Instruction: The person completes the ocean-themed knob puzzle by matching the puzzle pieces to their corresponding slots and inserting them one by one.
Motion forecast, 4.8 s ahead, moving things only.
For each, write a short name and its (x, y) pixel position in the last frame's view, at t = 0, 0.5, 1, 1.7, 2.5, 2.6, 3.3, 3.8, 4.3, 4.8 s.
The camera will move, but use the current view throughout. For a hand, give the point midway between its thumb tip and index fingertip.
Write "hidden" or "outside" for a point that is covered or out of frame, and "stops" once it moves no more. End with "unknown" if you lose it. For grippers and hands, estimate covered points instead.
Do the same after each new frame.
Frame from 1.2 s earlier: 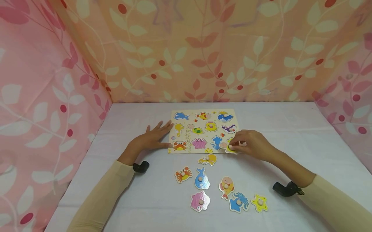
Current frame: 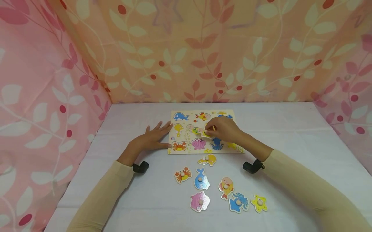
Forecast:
green and yellow turtle puzzle piece: (203, 133) (197, 131) stops
right hand: (205, 133) (197, 130) (194, 128) (193, 129) (195, 128) (196, 128) (222, 146) (241, 163) (254, 186) (260, 206)

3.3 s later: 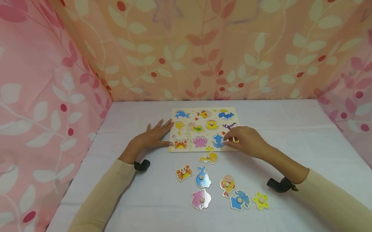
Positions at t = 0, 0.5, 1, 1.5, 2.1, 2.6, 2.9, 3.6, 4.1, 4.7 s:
yellow starfish puzzle piece: (261, 201) (261, 201) (261, 201) (262, 201) (260, 199) (255, 172) (250, 160) (240, 143) (235, 141) (234, 140)
right hand: (224, 144) (242, 161) (255, 185) (261, 205) (262, 202) (255, 176) (250, 164) (240, 145) (235, 142) (233, 142)

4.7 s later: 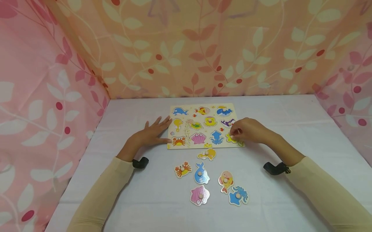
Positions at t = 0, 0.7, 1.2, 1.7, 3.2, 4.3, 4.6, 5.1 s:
blue squid puzzle piece: (238, 196) (238, 196) (238, 196) (238, 196) (238, 196) (237, 184) (236, 170) (231, 156)
right hand: (231, 139) (231, 139) (232, 138) (232, 137) (239, 200) (237, 189) (236, 176) (231, 160)

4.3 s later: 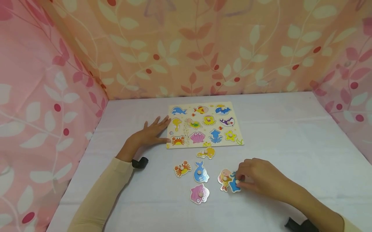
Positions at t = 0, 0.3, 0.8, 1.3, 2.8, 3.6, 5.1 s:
blue squid puzzle piece: (237, 182) (235, 168) (230, 154) (227, 147) (221, 140) (220, 137) (216, 136)
right hand: (236, 187) (236, 174) (230, 158) (228, 151) (221, 142) (220, 139) (215, 137)

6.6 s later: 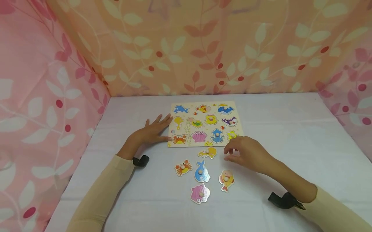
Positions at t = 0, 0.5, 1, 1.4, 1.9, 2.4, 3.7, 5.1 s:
orange and yellow fish puzzle piece: (226, 180) (226, 180) (226, 180) (226, 180) (225, 179) (224, 164) (216, 118) (204, 109)
right hand: (225, 159) (227, 186) (224, 182) (224, 182) (223, 182) (222, 166) (218, 118) (204, 106)

